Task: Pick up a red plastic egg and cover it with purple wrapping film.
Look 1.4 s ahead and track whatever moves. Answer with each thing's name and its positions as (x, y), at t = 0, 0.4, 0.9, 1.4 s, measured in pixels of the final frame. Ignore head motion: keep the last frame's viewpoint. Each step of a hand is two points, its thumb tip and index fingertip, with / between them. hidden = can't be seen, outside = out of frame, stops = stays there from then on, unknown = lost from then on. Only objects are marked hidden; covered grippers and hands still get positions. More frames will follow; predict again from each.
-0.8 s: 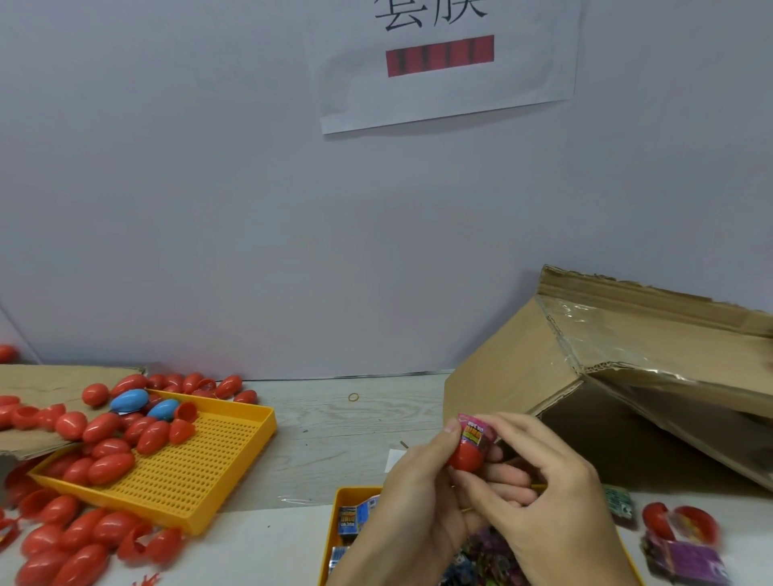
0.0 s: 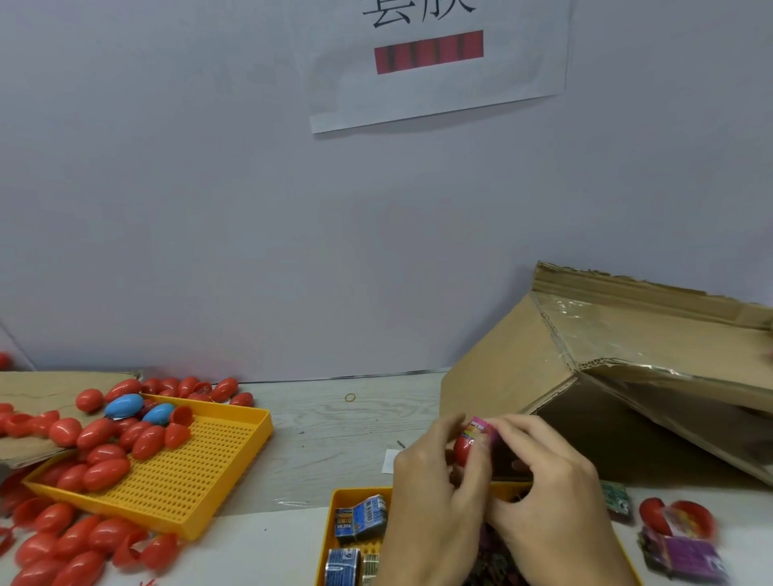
red plastic egg: (471, 446) (470, 454) (466, 453) (429, 420)
purple wrapping film sleeve: (479, 434) (476, 444) (470, 445) (429, 413)
left hand: (492, 431)/(487, 405) (501, 442)/(504, 440) (492, 438)/(481, 452) (422, 403)/(469, 441)
right hand: (459, 484)/(468, 431) (465, 502)/(471, 445) (463, 498)/(469, 444) (459, 450)/(482, 389)

